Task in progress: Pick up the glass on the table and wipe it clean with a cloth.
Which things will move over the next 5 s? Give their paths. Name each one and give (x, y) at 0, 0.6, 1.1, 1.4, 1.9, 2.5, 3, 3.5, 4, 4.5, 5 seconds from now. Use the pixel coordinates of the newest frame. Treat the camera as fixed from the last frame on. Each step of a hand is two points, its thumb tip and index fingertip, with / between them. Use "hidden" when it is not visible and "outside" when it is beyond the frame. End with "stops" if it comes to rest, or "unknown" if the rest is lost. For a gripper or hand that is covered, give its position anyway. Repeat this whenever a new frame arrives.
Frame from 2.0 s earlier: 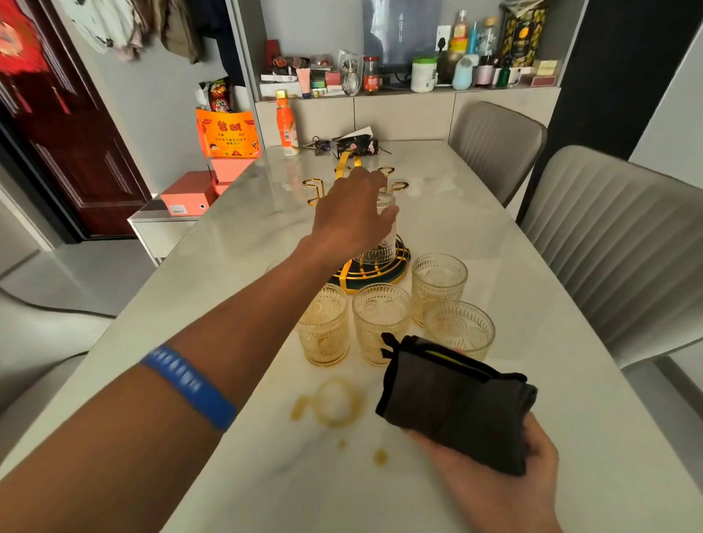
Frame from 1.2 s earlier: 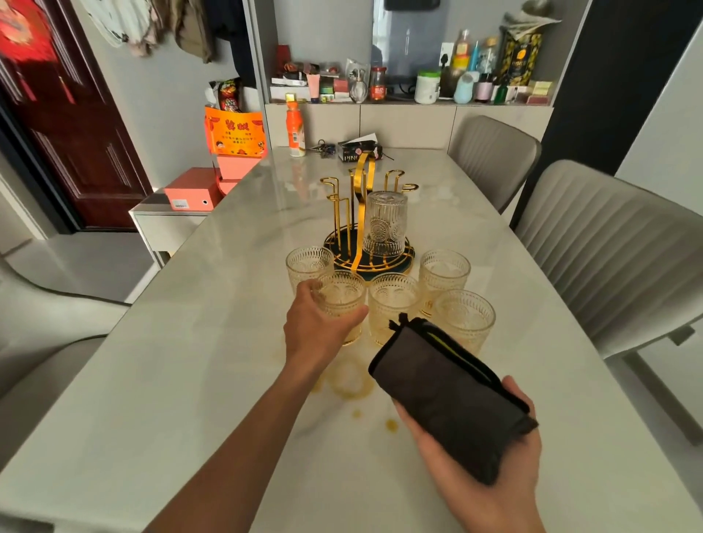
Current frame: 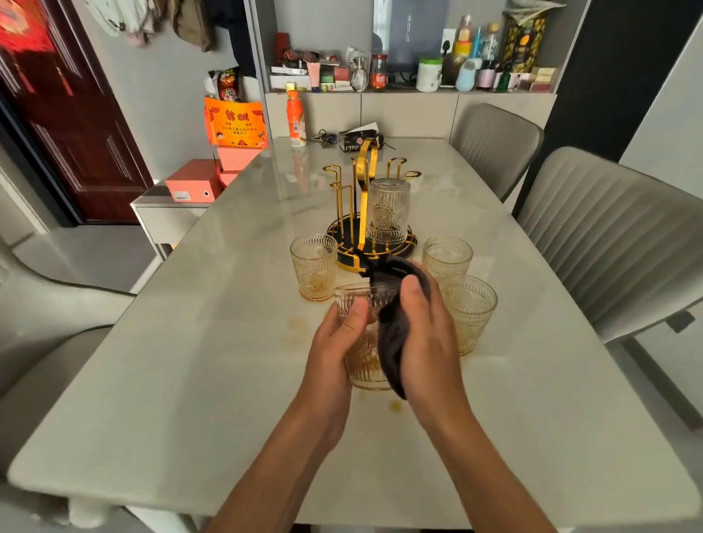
dark gray cloth: (393, 321) (389, 338) (392, 348) (385, 346) (399, 355) (398, 354) (408, 369) (380, 379) (368, 385) (357, 372) (384, 362)
clear patterned glass tumbler: (367, 335) (371, 323) (370, 340) (367, 336) (369, 337) (351, 353) (373, 340) (372, 346) (362, 356) (354, 342) (372, 327)
left hand: (369, 302)/(381, 291) (367, 298)/(382, 290) (370, 310)/(382, 297) (372, 317)/(385, 305) (373, 318)/(377, 295) (375, 347)/(374, 303) (360, 307)/(357, 296) (348, 303)/(365, 315) (340, 315)/(358, 329) (337, 299)/(348, 314) (337, 283)/(360, 300)
right hand: (405, 279)/(393, 254) (368, 327)/(403, 271) (402, 311)/(398, 274) (387, 322)/(408, 270) (411, 319)/(402, 292) (375, 406)/(364, 339) (392, 388)/(382, 354) (376, 404)/(348, 373) (374, 426)/(350, 382) (353, 389)/(323, 359) (364, 373)/(347, 341)

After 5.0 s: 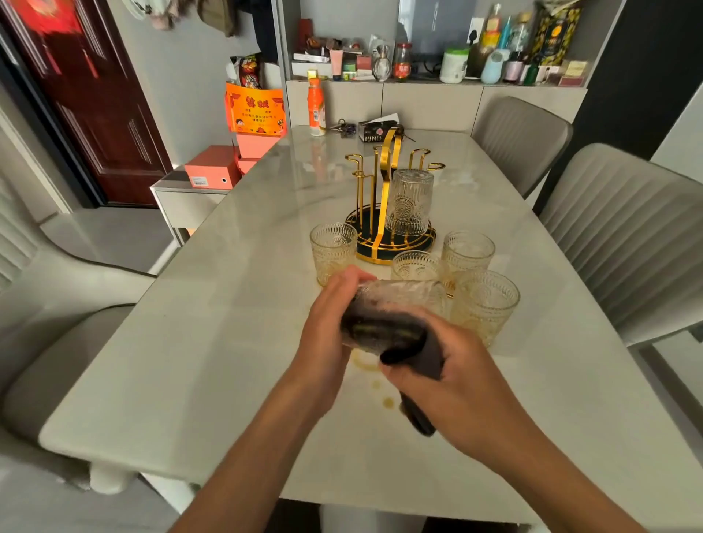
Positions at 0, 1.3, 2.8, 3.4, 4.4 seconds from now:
dark gray cloth: (406, 349) (392, 347) (409, 343) (405, 341) (449, 329)
clear patterned glass tumbler: (393, 315) (386, 317) (367, 304) (386, 301) (395, 312)
left hand: (361, 269)/(383, 288) (369, 267)/(379, 281) (341, 273)/(358, 266) (367, 260)/(393, 279) (400, 326)/(412, 311)
right hand: (385, 360)/(371, 327) (372, 365)/(355, 338) (364, 343)/(360, 308) (399, 356)/(374, 333) (430, 354)/(409, 322)

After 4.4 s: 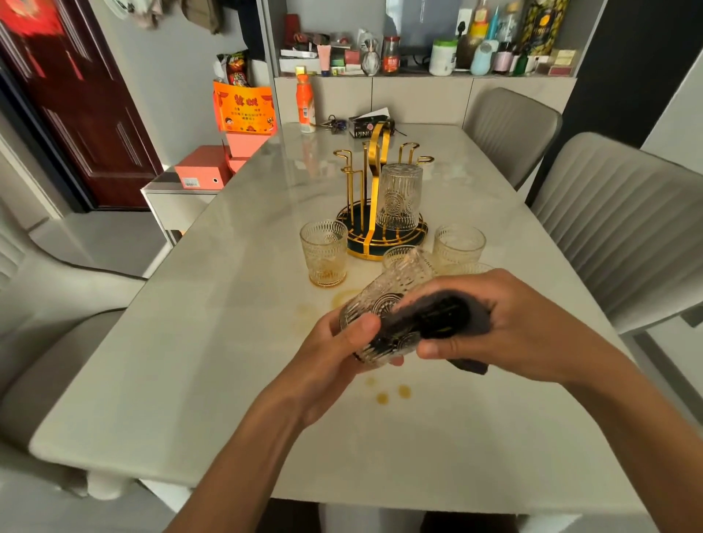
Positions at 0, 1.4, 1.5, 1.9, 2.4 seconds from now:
dark gray cloth: (437, 323) (423, 340) (408, 356) (406, 347) (411, 341)
clear patterned glass tumbler: (384, 308) (384, 319) (371, 308) (384, 322) (386, 337)
left hand: (387, 322)/(402, 306) (380, 304)/(389, 288) (365, 295)/(368, 284) (385, 307)/(392, 297) (390, 307)/(395, 292)
right hand: (419, 350)/(397, 318) (428, 302)/(410, 254) (409, 345)/(401, 272) (391, 323)/(421, 270) (399, 317)/(420, 263)

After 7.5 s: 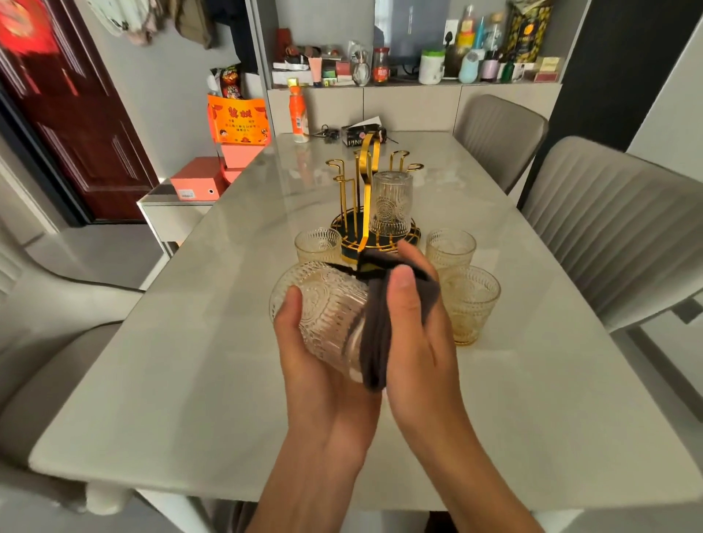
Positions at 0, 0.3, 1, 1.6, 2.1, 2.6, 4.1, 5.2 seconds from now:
dark gray cloth: hidden hidden (392, 386) (419, 365) (394, 392) (388, 381) (404, 366) (408, 354)
clear patterned glass tumbler: hidden hidden (353, 314) (370, 352) (362, 349) (369, 356) (380, 338) (361, 359)

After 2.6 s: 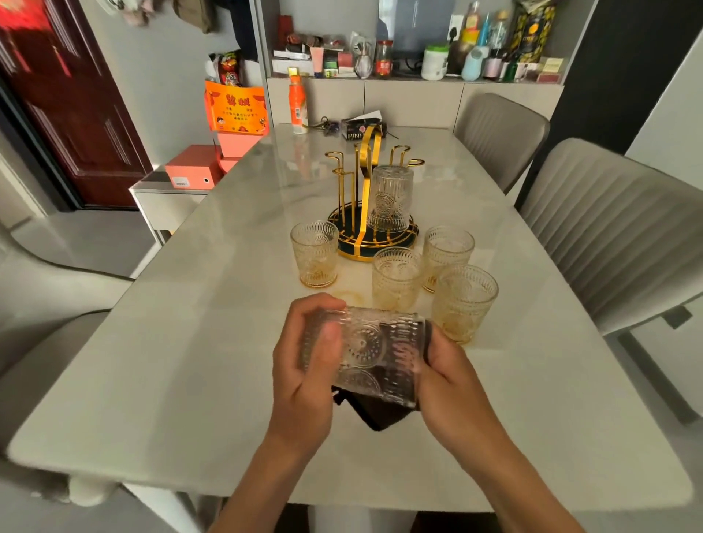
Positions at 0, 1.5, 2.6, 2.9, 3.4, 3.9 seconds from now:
dark gray cloth: (382, 379) (400, 365) (405, 352) (390, 375) (398, 311) (423, 363)
clear patterned glass tumbler: (365, 354) (377, 336) (356, 356) (369, 348) (328, 315) (372, 331)
left hand: (338, 323)/(349, 310) (348, 303)/(358, 295) (348, 295)/(352, 318) (353, 327)/(352, 303) (304, 282)/(307, 288) (329, 302)/(367, 301)
right hand: (394, 338)/(376, 327) (405, 315)/(387, 307) (392, 338)/(378, 310) (386, 328)/(370, 317) (399, 339)/(389, 272) (428, 353)/(439, 301)

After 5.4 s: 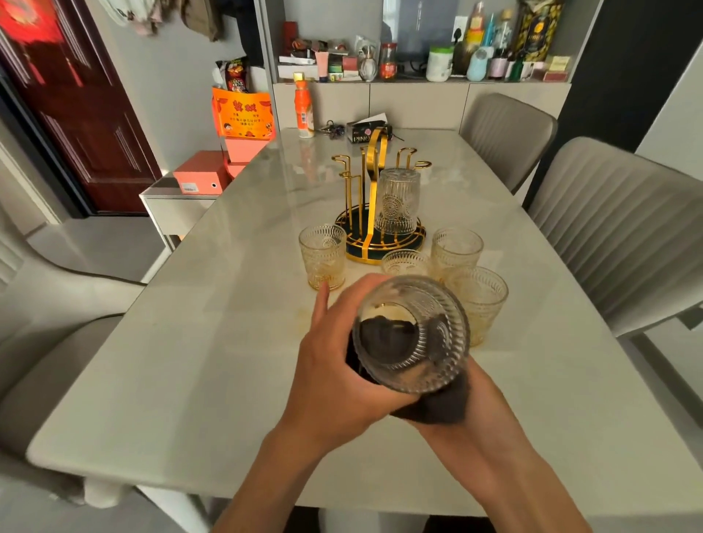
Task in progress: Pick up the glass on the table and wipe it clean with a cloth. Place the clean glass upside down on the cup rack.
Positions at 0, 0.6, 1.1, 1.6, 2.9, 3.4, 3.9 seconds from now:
dark gray cloth: (426, 382) (447, 335) (450, 334) (450, 327) (443, 281) (440, 292) (438, 301)
clear patterned glass tumbler: (404, 335) (374, 291) (338, 285) (341, 281) (340, 142) (346, 190) (349, 193)
left hand: (434, 368)/(391, 273) (407, 334)/(362, 247) (319, 256)/(373, 260) (314, 246)/(366, 259) (369, 143)/(332, 96) (370, 191)/(349, 147) (349, 195)/(312, 167)
right hand: (434, 334)/(402, 320) (481, 306)/(442, 285) (497, 318)/(462, 291) (502, 312)/(466, 285) (491, 263)/(464, 241) unknown

